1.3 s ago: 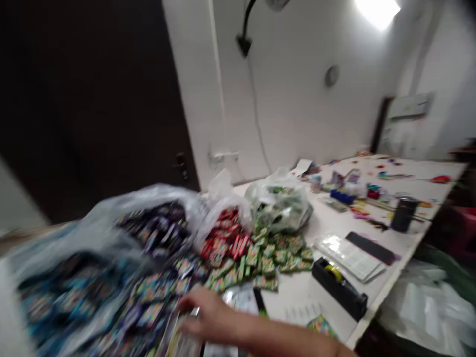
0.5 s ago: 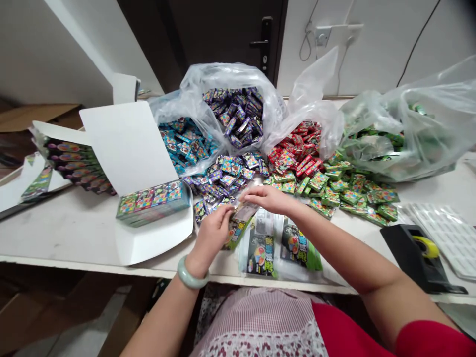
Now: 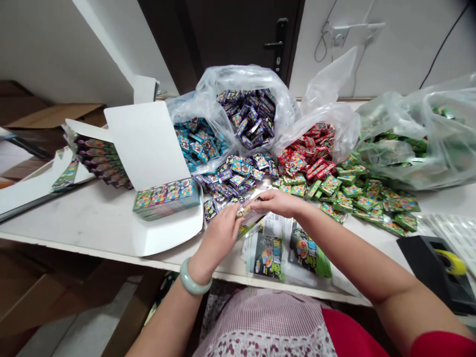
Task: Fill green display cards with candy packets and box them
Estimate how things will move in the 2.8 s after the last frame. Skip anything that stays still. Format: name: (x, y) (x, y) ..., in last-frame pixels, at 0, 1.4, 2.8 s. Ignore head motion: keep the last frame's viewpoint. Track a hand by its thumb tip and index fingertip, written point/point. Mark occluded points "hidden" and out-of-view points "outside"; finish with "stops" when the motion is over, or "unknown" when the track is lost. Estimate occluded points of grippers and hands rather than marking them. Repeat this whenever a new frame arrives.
green display card: (250, 219) (267, 245) (271, 256)
left hand: (241, 217)/(244, 206) (255, 221)/(247, 205) (264, 220)/(259, 219)
right hand: (249, 207)/(247, 210) (277, 238)/(279, 213) (276, 221)/(278, 220)

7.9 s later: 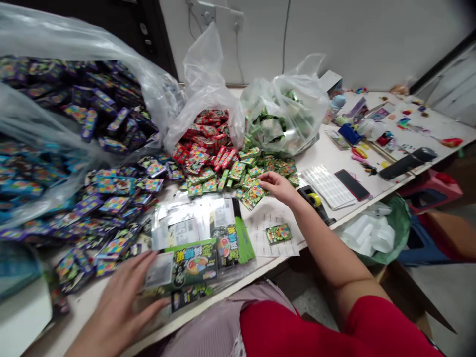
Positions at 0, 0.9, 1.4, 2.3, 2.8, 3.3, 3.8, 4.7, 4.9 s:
green display card: (181, 268) (170, 259) (165, 266) (173, 268) (169, 264) (166, 262) (169, 259) (145, 262) (151, 262)
green candy packet: (254, 194) (203, 232) (200, 241) (208, 243) (203, 233) (200, 233) (193, 235) hidden hidden
red candy packet: hidden hidden hidden hidden hidden hidden hidden (228, 163) (218, 185)
left hand: (169, 293)/(169, 253) (162, 287)/(148, 247) (160, 295)/(145, 253) (164, 300)/(155, 252) (165, 297)/(154, 251) (165, 291)/(146, 251) (166, 291)/(148, 252) (147, 283)/(123, 252) (152, 285)/(129, 252)
right hand: (259, 183)/(257, 180) (220, 242)/(194, 223) (215, 256)/(183, 237) (222, 250)/(195, 244) (216, 236)/(188, 230) (216, 244)/(188, 232) (203, 254)/(175, 229) (231, 158)/(233, 153) (222, 178)/(224, 171)

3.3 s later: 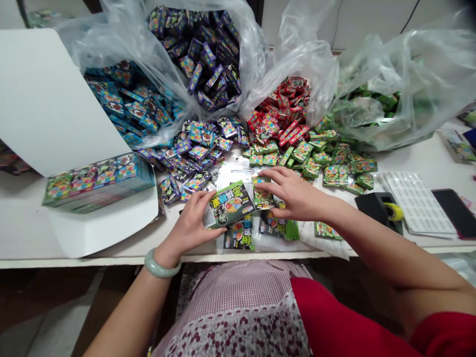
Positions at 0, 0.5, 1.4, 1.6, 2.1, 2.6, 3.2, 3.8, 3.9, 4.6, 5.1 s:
green display card: (229, 206) (231, 205) (214, 200) (218, 202) (219, 208) (228, 212) (227, 210) (199, 212) (196, 213) (192, 214) (189, 214)
green candy packet: (263, 194) (253, 194) hidden hidden hidden hidden hidden hidden hidden hidden hidden
red candy packet: hidden hidden (300, 137) (288, 156) (274, 190) (264, 203) (248, 197) hidden hidden hidden hidden
blue candy packet: (202, 136) (202, 136) (202, 136) (202, 136) (202, 136) (202, 136) (202, 136) (199, 133) (198, 134) (190, 177) (190, 177)
left hand: (224, 227)/(218, 192) (225, 227)/(219, 193) (213, 216)/(202, 186) (216, 219)/(206, 188) (218, 225)/(209, 193) (220, 232)/(217, 198) (223, 231)/(216, 196) (198, 233)/(181, 202) (196, 232)/(179, 201) (192, 234)/(176, 204) (189, 233)/(170, 203)
right hand: (273, 209)/(254, 189) (262, 212)/(246, 182) (307, 132)/(309, 127) (297, 149)/(297, 143) (276, 205)/(277, 187) (272, 217)/(254, 191) (249, 217)/(237, 186) (202, 141)/(208, 128) (203, 140)/(207, 132) (197, 151)/(202, 147) (212, 147)/(213, 144)

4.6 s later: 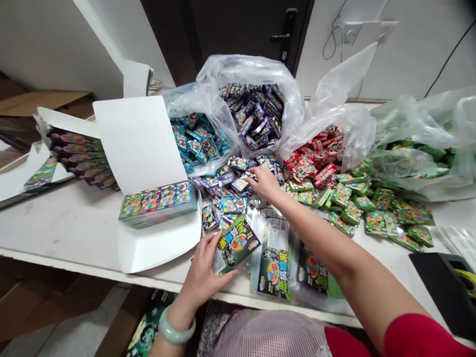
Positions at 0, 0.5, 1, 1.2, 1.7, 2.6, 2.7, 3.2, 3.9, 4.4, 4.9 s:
green display card: (234, 245) (233, 246) (239, 250) (242, 249) (253, 254) (230, 249) (229, 250) (222, 252) (250, 249) (250, 252) (253, 260)
blue candy packet: (234, 205) (234, 205) (234, 205) (234, 205) (234, 205) (234, 205) (234, 205) (247, 199) (276, 235) (278, 245) (285, 253)
purple candy packet: (242, 182) (251, 183) (272, 215) (277, 217) (283, 243) hidden hidden hidden hidden hidden hidden
left hand: (232, 266)/(223, 233) (230, 265)/(219, 232) (235, 271)/(229, 236) (238, 271)/(231, 236) (246, 281)/(243, 239) (232, 270)/(220, 237) (229, 274)/(217, 239) (223, 273)/(209, 238) (245, 276)/(236, 237) (240, 278)/(236, 238) (244, 287)/(241, 243)
right hand: (242, 184)/(246, 180) (257, 182)/(257, 179) (272, 234)/(265, 205) (277, 235)/(267, 207) (291, 261)/(268, 234) (253, 227)/(246, 215) (248, 214)/(243, 204) (254, 206)/(255, 200) (284, 240)/(273, 216) (289, 268)/(272, 227) (297, 267)/(275, 244)

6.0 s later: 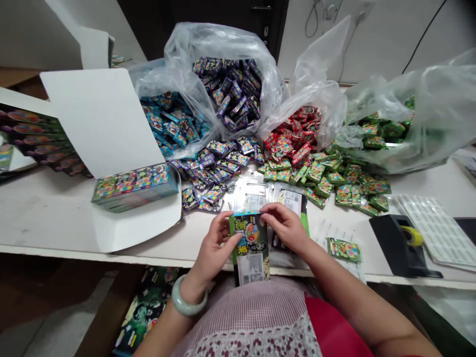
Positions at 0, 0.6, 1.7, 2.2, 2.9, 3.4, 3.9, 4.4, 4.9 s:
green display card: (251, 248) (249, 248) (253, 244) (258, 245) (266, 245) (257, 246) (256, 246) (125, 167) (128, 180)
left hand: (239, 233)/(233, 215) (238, 217)/(236, 217) (240, 219)/(240, 213) unknown
right hand: (263, 217)/(261, 215) (252, 216)/(256, 215) (264, 219)/(261, 215) (357, 231)/(356, 231) (304, 214)/(305, 218) (258, 209)/(262, 213) (255, 216)/(258, 217) (252, 218)/(252, 218) (253, 215)/(249, 195)

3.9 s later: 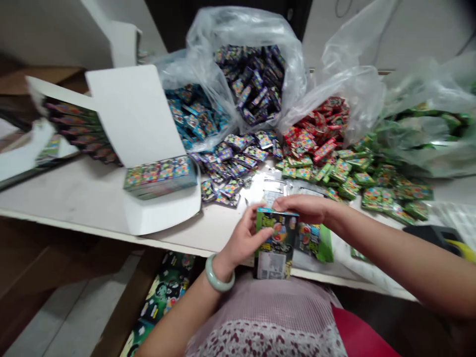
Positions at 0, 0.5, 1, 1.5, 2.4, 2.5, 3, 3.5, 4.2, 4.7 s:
green display card: (275, 244) (152, 157) (154, 170) stops
green display card: (278, 201) (278, 201) (278, 201) (262, 221) (260, 190) (258, 189) (256, 202) (268, 233) (269, 247) (269, 258)
left hand: (273, 229)/(269, 214) (144, 174)/(145, 159) (245, 212)/(240, 201) (251, 210)/(246, 208) (246, 197)/(251, 182) (242, 195)/(249, 183) (250, 194)/(249, 187) (256, 205)/(248, 187) unknown
right hand: (274, 213)/(277, 214) (272, 215)/(271, 215) (270, 212)/(266, 191) (270, 192)/(267, 180) (264, 182)/(260, 184) (261, 181)/(257, 184) (260, 207)/(265, 203) (280, 227)/(281, 197) unknown

